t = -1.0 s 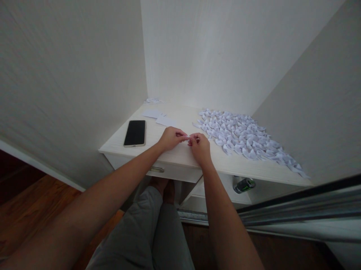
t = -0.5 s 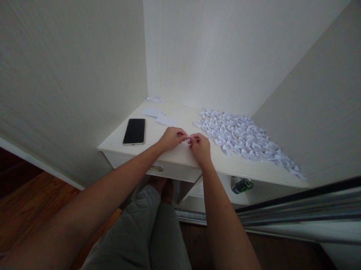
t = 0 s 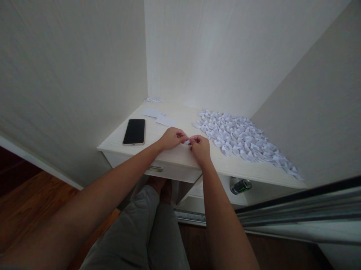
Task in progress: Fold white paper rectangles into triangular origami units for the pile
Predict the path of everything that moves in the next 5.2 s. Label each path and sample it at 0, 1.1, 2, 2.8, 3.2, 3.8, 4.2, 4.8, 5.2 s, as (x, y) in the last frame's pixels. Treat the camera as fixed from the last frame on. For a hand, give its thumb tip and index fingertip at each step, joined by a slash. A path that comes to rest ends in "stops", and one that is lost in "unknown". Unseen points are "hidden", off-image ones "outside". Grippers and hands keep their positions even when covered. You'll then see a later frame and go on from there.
small folded white paper unit: (187, 142) (190, 133) (189, 136) stops
left hand: (188, 139)/(187, 139) (186, 131)/(188, 130) (187, 133)/(188, 130) (186, 137)/(188, 132) (186, 140)/(187, 134) (187, 139)/(186, 134) (188, 139)/(186, 134) (187, 135)/(185, 132) (187, 136)/(186, 134)
right hand: (190, 138)/(189, 140) (193, 135)/(193, 135) (194, 137)/(196, 133) (192, 138)/(192, 135) (189, 140)/(191, 137) (187, 138)/(189, 137) (186, 137)/(187, 136) (187, 135)/(187, 134) (186, 136)/(187, 134)

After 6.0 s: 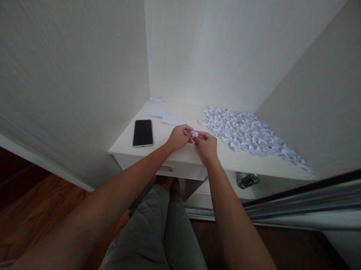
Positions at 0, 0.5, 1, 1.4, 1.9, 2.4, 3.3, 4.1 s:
small folded white paper unit: (195, 134) (192, 129) (189, 133) (192, 135) (196, 139) (193, 142) (194, 141) (208, 134)
left hand: (196, 134)/(194, 133) (192, 131)/(192, 129) (190, 130)/(188, 126) (193, 133)/(192, 127) (196, 142)/(195, 141) (191, 138)/(191, 141) (192, 141)/(192, 141) (192, 137)/(191, 127)
right hand: (192, 136)/(193, 133) (195, 132)/(191, 131) (189, 136)/(188, 127) (195, 137)/(192, 137) (196, 143)/(195, 142) (195, 143)/(193, 144) (197, 141)/(196, 144) (205, 133)/(204, 134)

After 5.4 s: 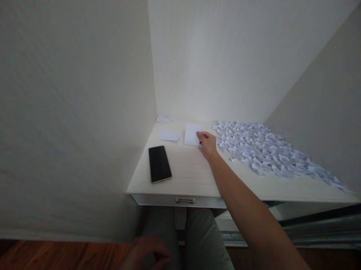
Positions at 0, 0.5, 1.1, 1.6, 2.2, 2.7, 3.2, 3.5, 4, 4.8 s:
white paper rectangle: (192, 135) (197, 153) (206, 157) (207, 154) (212, 154) (211, 157) (210, 159) stops
right hand: (197, 131)/(197, 133) (202, 149)/(205, 146) (210, 153)/(211, 150) (218, 152)/(211, 152) (217, 156)/(217, 148) (213, 158)/(215, 162) (213, 160)/(217, 164) (214, 159)/(216, 153) (214, 159)/(212, 149) (213, 158)/(211, 153)

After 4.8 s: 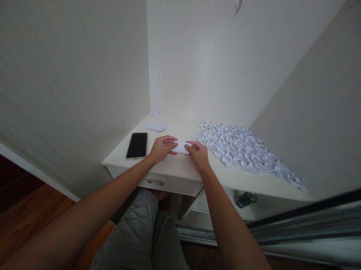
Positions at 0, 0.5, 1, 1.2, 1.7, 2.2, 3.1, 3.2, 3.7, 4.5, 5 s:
left hand: (180, 144)/(177, 141) (180, 144)/(176, 139) (180, 144)/(176, 138) (179, 143)/(176, 138) (182, 147)/(179, 141) (181, 148)/(179, 142) (184, 154)/(181, 137) (184, 155)/(180, 135) (186, 156)/(181, 132) (185, 154)/(184, 139) (182, 147)/(178, 138)

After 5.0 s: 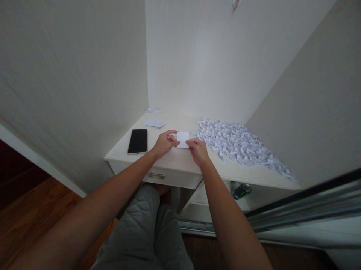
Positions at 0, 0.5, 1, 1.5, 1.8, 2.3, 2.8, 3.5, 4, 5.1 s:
left hand: (182, 142)/(178, 134) (180, 139)/(173, 137) (180, 143)/(181, 137) (183, 143)/(183, 141) (182, 140)/(181, 140) (183, 140)/(181, 141) (183, 140)/(178, 138) (183, 139)/(180, 135) stops
right hand: (185, 141)/(187, 143) (184, 142)/(186, 144) (187, 141)/(190, 143) (187, 141)/(191, 143) (188, 140)/(191, 136) (184, 140)/(184, 141) (184, 140)/(186, 144) (184, 139)/(188, 137) (184, 139)/(185, 139) (185, 139)/(184, 141)

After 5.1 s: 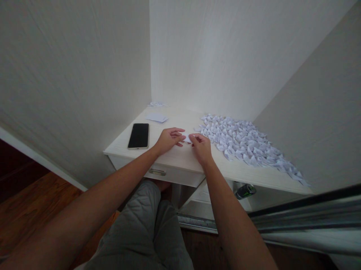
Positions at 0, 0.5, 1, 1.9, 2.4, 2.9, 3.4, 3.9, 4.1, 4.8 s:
white paper rectangle: (187, 139) (187, 137) (191, 140) (187, 155) (185, 157) (187, 158) (188, 154) (186, 154) (189, 155) (229, 145)
left hand: (187, 138)/(185, 133) (190, 136)/(186, 134) (189, 139)/(187, 138) (186, 145)/(185, 150) (184, 148)/(181, 154) (183, 152)/(178, 160) (188, 148)/(186, 150) (186, 146)/(186, 150) (189, 147)/(188, 150) (186, 154)/(184, 157)
right hand: (189, 135)/(188, 137) (192, 133)/(190, 136) (193, 138)/(192, 141) (191, 152)/(190, 154) (188, 154)/(188, 156) (191, 154)/(189, 157) (190, 146)/(189, 149) (190, 147)/(189, 150) (194, 146)/(192, 149) (243, 136)/(244, 142)

